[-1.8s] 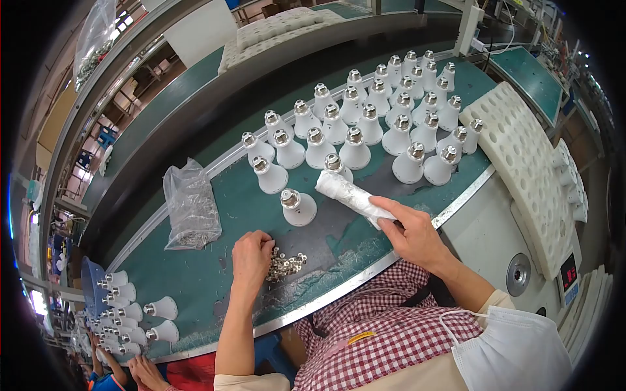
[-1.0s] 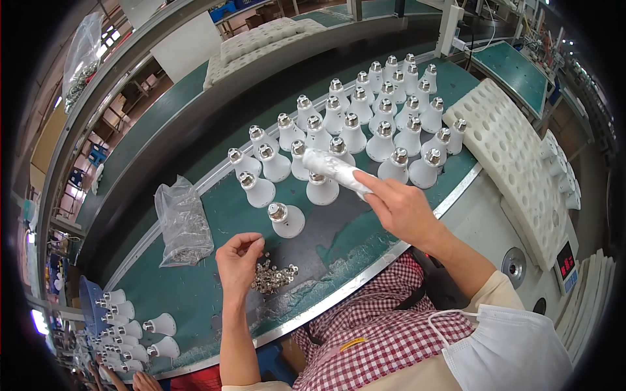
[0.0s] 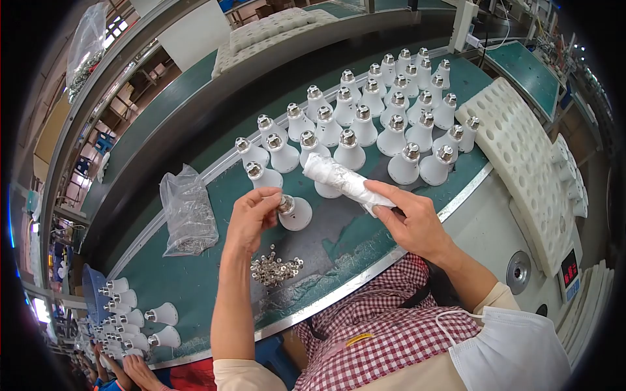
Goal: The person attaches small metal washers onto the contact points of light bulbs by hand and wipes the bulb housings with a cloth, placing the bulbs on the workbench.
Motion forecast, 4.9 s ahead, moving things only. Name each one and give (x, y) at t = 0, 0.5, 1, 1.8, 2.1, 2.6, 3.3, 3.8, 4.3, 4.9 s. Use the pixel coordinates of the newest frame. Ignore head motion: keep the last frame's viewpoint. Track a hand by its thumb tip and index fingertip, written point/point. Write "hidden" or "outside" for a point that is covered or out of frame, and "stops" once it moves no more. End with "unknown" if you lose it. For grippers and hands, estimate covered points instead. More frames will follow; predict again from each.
white cloth-wrapped stick: (346, 183) (324, 193) (308, 193) (304, 203) (323, 196) (335, 200) (339, 197) (335, 200) (305, 199) (293, 192)
white light bulb: (293, 211) (294, 212) (286, 215) (293, 177) stops
white light bulb: (162, 314) (162, 314) (162, 314) (182, 282) (287, 222) (287, 218) (287, 218) (288, 218) (287, 220) (279, 221)
left hand: (277, 195)/(281, 193) (279, 201)/(282, 195) (211, 237)/(206, 222) (183, 287)/(169, 273) (285, 225)/(282, 195) (269, 246)/(266, 241) (270, 209)/(269, 202) (273, 206)/(275, 203) (282, 217)/(275, 203) (229, 245)/(220, 228)
right hand: (378, 209)/(371, 182) (361, 211)/(348, 185) (353, 220)/(336, 192) (330, 217)/(318, 199) (357, 219)/(348, 195) (365, 221)/(358, 196) (367, 220)/(360, 195) (365, 222)/(357, 198) (345, 217)/(329, 190) (340, 223)/(322, 194)

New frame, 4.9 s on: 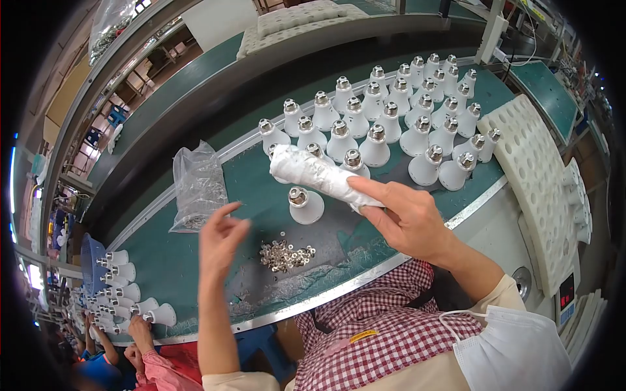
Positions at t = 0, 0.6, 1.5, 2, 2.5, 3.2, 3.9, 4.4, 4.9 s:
white cloth-wrapped stick: (323, 177) (282, 207) (355, 192) (359, 190) (358, 191) (360, 188) (333, 193) (328, 223) (323, 247)
white light bulb: (305, 204) (287, 186) (279, 186) stops
white light bulb: (161, 315) (165, 314) (312, 215) stops
left hand: (243, 226)/(235, 207) (161, 314)/(148, 309) (285, 232)/(281, 225) (282, 229)/(278, 224) (299, 203)/(298, 197) (303, 202)/(307, 198) (280, 224)/(270, 204) unknown
right hand: (365, 213)/(353, 182) (309, 219)/(293, 205) (382, 219)/(378, 194) (386, 219)/(382, 193) (386, 220)/(383, 194) (389, 218)/(386, 192) (370, 220)/(358, 190) unknown

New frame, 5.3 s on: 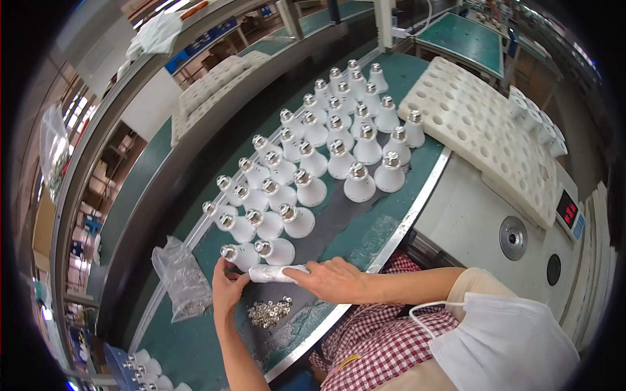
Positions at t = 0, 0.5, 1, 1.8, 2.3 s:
white cloth-wrapped stick: (281, 274) (336, 240) (330, 232) stops
white light bulb: (265, 223) (300, 197) hidden hidden hidden
white light bulb: (241, 255) (293, 227) (290, 229) stops
white light bulb: (276, 251) (327, 216) hidden hidden hidden
white light bulb: outside outside outside (180, 381) (248, 272)
white light bulb: (296, 219) (335, 186) hidden hidden hidden
white light bulb: (309, 188) (340, 157) hidden hidden hidden
left hand: (248, 279)/(236, 258) (298, 243)/(286, 230) (292, 250)/(273, 228) (173, 379)/(172, 385) (257, 265)/(238, 259)
right hand: (310, 286)/(288, 270) (364, 249)/(349, 237) (363, 229)/(352, 224) (362, 229)/(345, 220) (363, 228)/(347, 219)

